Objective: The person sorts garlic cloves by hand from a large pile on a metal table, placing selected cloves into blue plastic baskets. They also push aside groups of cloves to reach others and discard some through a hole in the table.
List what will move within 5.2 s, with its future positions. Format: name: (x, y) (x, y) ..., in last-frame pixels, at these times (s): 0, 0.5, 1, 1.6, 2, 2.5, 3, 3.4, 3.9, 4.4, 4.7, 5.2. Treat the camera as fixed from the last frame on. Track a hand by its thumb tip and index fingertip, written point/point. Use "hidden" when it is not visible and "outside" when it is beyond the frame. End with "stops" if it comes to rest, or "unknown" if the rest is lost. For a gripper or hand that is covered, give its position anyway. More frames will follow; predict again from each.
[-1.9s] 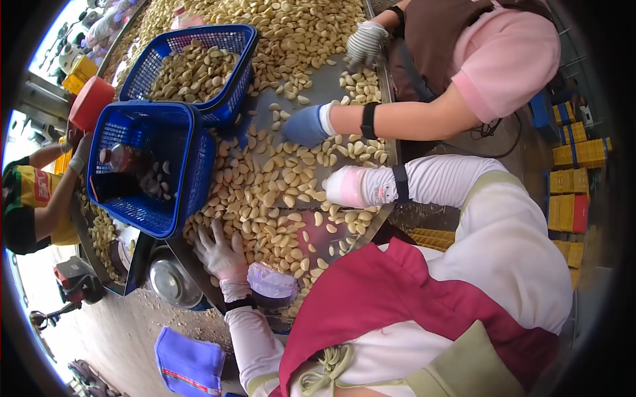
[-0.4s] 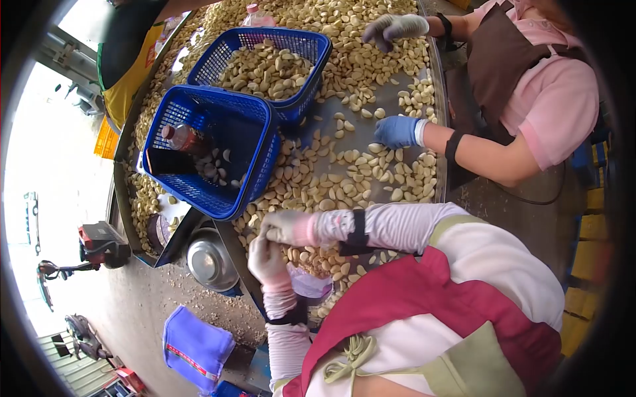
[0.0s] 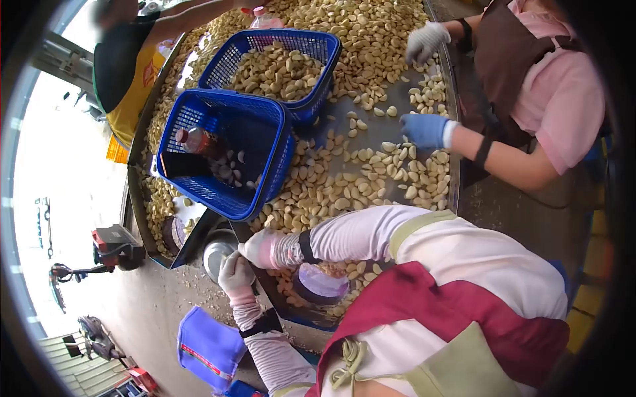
loose batch of garlic cloves: (320, 194) (320, 194) (322, 209) (335, 241) (307, 196) (363, 168) (394, 208) stops
left hand: (241, 258)/(238, 251) (245, 254)/(243, 249) (273, 264)/(267, 256) (316, 270)/(319, 268) (276, 239)/(265, 232) (328, 225)/(302, 205) (311, 232)/(285, 219) stops
right hand: (254, 256)/(252, 251) (256, 251)/(259, 247) (333, 197)/(319, 160) (373, 254)/(342, 250) (301, 170)/(300, 147) (390, 181)/(369, 145) (345, 200)/(340, 196) (316, 151)/(308, 141) (353, 78)/(365, 57) (326, 203)/(322, 199) (326, 214)/(321, 206) (323, 113)/(313, 107)

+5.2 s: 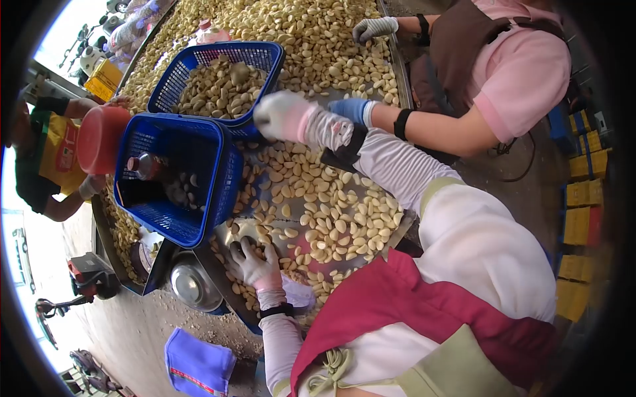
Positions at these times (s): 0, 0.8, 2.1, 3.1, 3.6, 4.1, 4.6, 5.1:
left hand: (266, 247)/(243, 237) (267, 246)/(243, 237) (266, 247)/(243, 238) (264, 247)/(243, 237) (304, 233)/(280, 202) (288, 254)/(253, 226) (279, 249)/(255, 225) (281, 248)/(256, 227)
right hand: (266, 128)/(257, 122) (299, 146)/(293, 141) (302, 206)/(292, 199) (280, 219)/(271, 217) (330, 199)/(322, 204) (301, 237)/(295, 232) (290, 220)/(283, 216) (201, 118)/(205, 110)

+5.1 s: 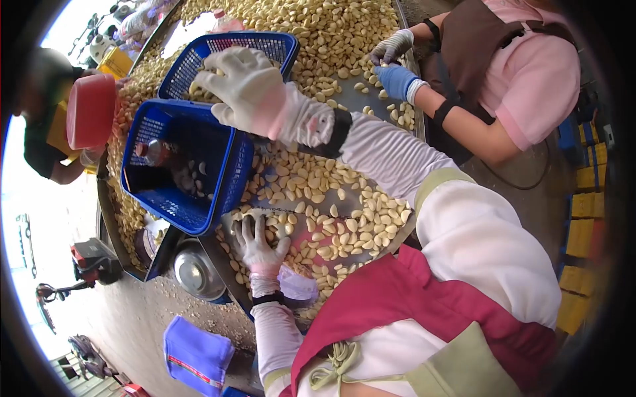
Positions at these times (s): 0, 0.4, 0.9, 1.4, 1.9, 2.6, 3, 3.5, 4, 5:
right hand: (214, 104)/(218, 97) (275, 204)/(268, 198) (234, 101)/(228, 92) (282, 187)/(272, 181) (274, 74)/(268, 65) (333, 158)/(324, 153) (327, 138)/(322, 137) (337, 149)/(332, 149) (310, 133)/(306, 127) (305, 179)/(298, 176)

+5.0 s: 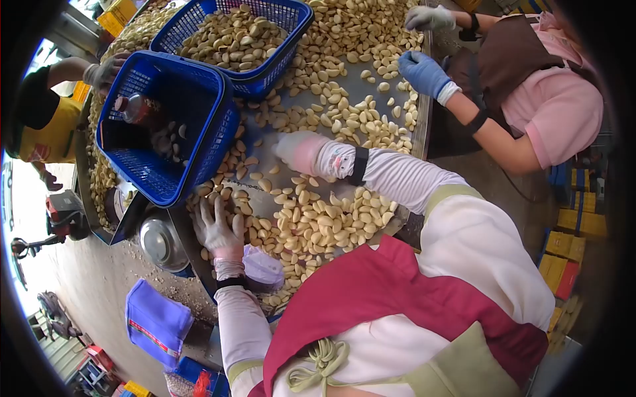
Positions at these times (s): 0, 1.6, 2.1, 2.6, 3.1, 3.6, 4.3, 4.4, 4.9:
loose batch of garlic cloves: (313, 220) (313, 220) (313, 220) (313, 220) (330, 186) (242, 211) (237, 220) stops
left hand: (236, 216)/(218, 197) (235, 204)/(228, 202) (266, 209)/(260, 199) (260, 207)/(262, 207) (291, 241)/(271, 213) (254, 241)/(240, 223) (256, 258)/(247, 248) (272, 240)/(268, 232) (283, 223)/(276, 222)
right hand: (289, 160)/(283, 155) (226, 292)/(199, 272) (256, 204)/(272, 204) (245, 184)/(254, 198) (356, 175)/(323, 134) (387, 200)/(353, 152) (299, 210)/(290, 202) (311, 198)/(303, 188) (328, 203)/(324, 195)

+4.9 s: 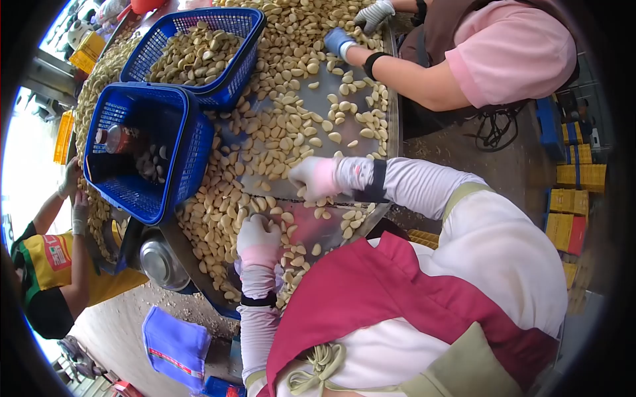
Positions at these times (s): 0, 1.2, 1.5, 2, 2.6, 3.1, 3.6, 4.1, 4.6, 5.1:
loose batch of garlic cloves: (217, 218) (217, 218) (203, 221) (205, 186) (205, 186) (205, 186) (205, 186) (229, 182) (262, 241) (210, 255)
left hand: (272, 224)/(265, 225) (254, 194)/(243, 188) (284, 223)/(269, 200) (230, 216)/(211, 205) (226, 215)/(210, 205) (227, 216)/(211, 206) (227, 216)/(211, 206) (219, 192)/(189, 195) (257, 272)/(249, 261) (263, 256)/(253, 250)
right hand: (311, 196)/(306, 189) (275, 198)/(275, 197) (295, 189)/(290, 184) (286, 158)/(282, 155) (238, 113)/(237, 106) (283, 191)/(278, 186) (235, 127)/(233, 120) (232, 178)/(229, 134) (300, 234)/(256, 229) (232, 239)/(221, 237)

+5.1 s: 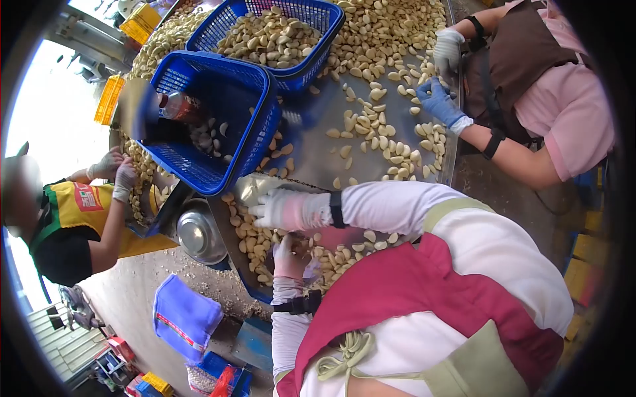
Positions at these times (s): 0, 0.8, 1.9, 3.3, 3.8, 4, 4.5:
loose batch of garlic cloves: (256, 236) (278, 167) stops
left hand: (306, 246)/(297, 238) (301, 201)/(301, 190) (308, 207)/(303, 202) (287, 207)/(265, 191) (284, 208)/(264, 191) (300, 206)/(289, 188) (307, 212)/(304, 202)
right hand: (280, 224)/(270, 220) (303, 190)/(303, 190) (343, 59)/(344, 47) (312, 159)/(303, 157) (323, 193)/(319, 188) (312, 201)/(302, 195) (314, 205)/(319, 204)

